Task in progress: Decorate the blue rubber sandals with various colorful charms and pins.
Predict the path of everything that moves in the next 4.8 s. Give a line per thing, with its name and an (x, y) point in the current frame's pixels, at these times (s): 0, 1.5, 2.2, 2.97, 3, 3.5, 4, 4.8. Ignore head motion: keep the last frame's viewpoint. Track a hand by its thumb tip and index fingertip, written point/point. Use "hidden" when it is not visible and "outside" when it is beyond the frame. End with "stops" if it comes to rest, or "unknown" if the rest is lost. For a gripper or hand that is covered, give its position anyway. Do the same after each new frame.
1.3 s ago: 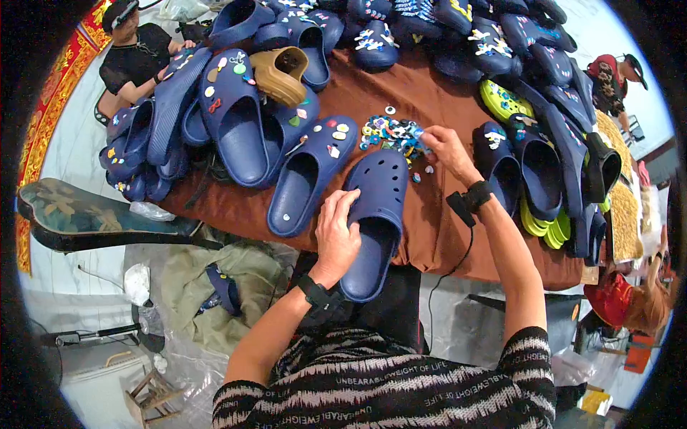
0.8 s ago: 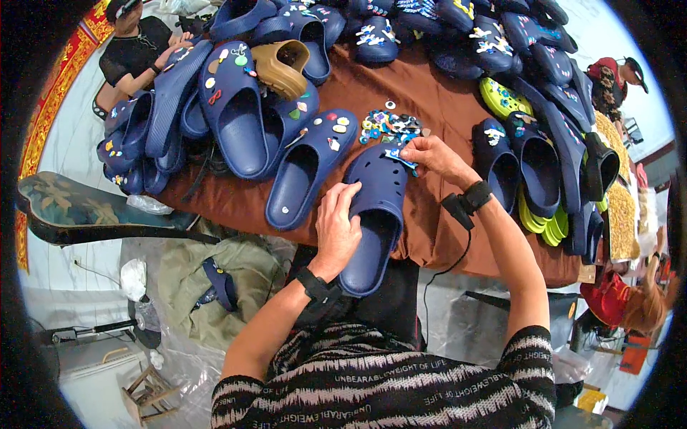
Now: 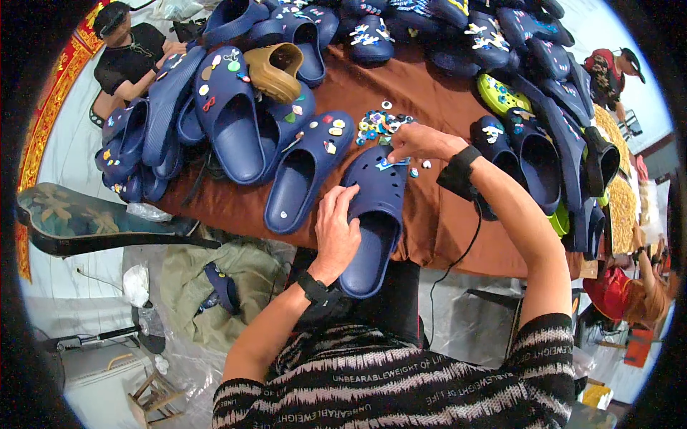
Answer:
yellow letter B charm: hidden (423, 143) (417, 166) (395, 171) stops
left hand: (353, 220)/(356, 188) (345, 219)/(350, 188) (377, 212)/(373, 188) (377, 208)/(376, 195) stops
right hand: (390, 164)/(403, 157) (421, 142)/(420, 147) (417, 166)/(411, 171) (402, 183)/(397, 175) (403, 184)/(398, 175) (407, 190)/(392, 179) (402, 184)/(389, 174) (417, 174)/(417, 166)

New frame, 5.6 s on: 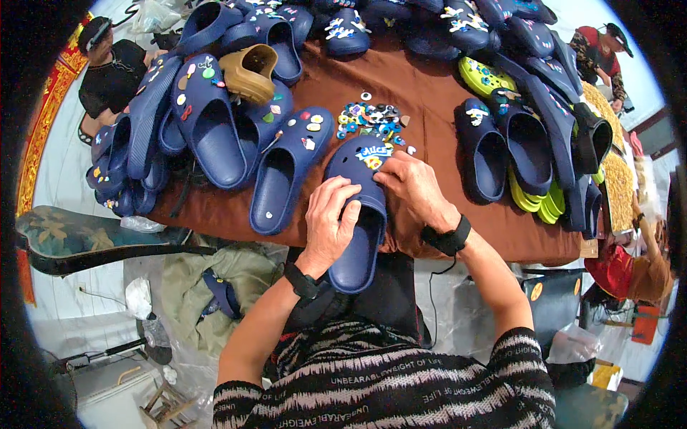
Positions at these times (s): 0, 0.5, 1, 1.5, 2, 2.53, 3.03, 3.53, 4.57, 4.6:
small white heart charm: (411, 150) (411, 150) (411, 150) (411, 150) (411, 150) (411, 150) (411, 150) (410, 149) (380, 184) (379, 184)
right hand: (377, 178)/(387, 175) (386, 190)/(382, 181) (375, 187)/(374, 179) (382, 186)/(378, 177) (385, 169)/(387, 169) (388, 185)/(385, 179) (389, 186)/(384, 182) (413, 148)/(413, 145) (380, 186)/(383, 185) (380, 185)/(383, 184)

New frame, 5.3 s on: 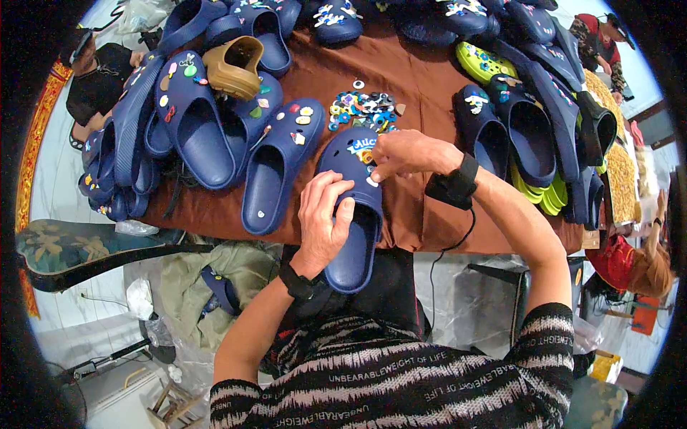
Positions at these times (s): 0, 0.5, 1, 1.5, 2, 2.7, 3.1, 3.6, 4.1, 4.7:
right hand: (371, 182)/(395, 171) (376, 177)/(382, 173) (403, 119)/(404, 116) (398, 115)/(399, 110) (355, 124)/(358, 128) (364, 137)/(367, 136) (356, 133)/(353, 132) (352, 127)/(364, 130) (400, 125)/(401, 121) (395, 123)/(399, 116)

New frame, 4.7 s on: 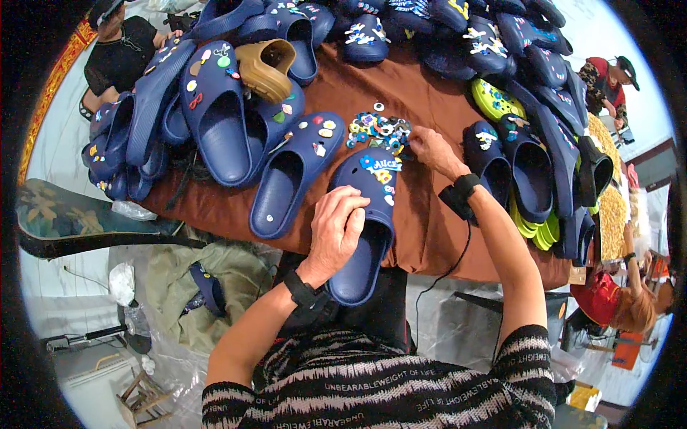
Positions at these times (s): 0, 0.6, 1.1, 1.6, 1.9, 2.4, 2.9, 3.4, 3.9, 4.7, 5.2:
yellow flower charm: hidden (401, 152) (401, 152) (402, 138) (353, 160) (363, 168) stops
right hand: (405, 148)/(409, 142) (401, 146)/(404, 144) (402, 141)/(406, 137) (403, 140)/(407, 140) (355, 157)/(355, 158) (363, 167)/(369, 161) (367, 172)/(370, 153) (390, 128)/(399, 132) (407, 165)/(403, 154) (408, 151)/(408, 154) (401, 164)/(402, 155)

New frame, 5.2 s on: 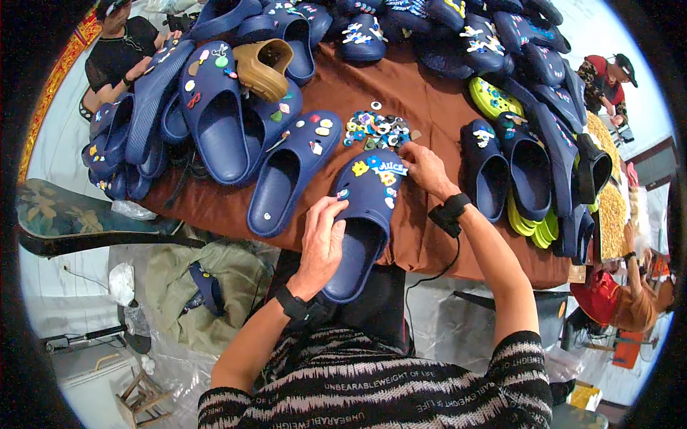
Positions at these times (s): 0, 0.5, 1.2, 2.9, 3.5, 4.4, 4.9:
navy rubber clog: (360, 222) (360, 222) (361, 221) (358, 229) (381, 235) (373, 235) (372, 236)
round yellow-green charm: hidden (410, 154) (394, 133) hidden (364, 196) (363, 164) (367, 189)
right hand: (400, 162)/(401, 154) (412, 152)/(411, 150) (397, 136)/(392, 133) (346, 189)/(345, 181) (357, 194)/(367, 190) (361, 166)/(367, 166) (365, 189)/(374, 186)

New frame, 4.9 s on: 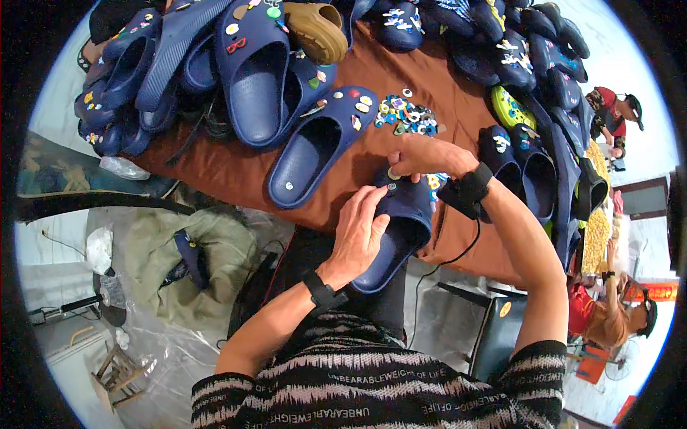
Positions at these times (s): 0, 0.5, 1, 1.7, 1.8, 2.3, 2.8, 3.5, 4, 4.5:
right hand: (392, 172)/(400, 170) (398, 173)/(414, 162) (392, 180)/(414, 170) (394, 177)/(394, 172) (395, 172)/(392, 166) (394, 170)/(393, 165) (400, 178)/(394, 172) (410, 186)/(395, 176) (403, 190)/(395, 180) (452, 147)/(448, 143)

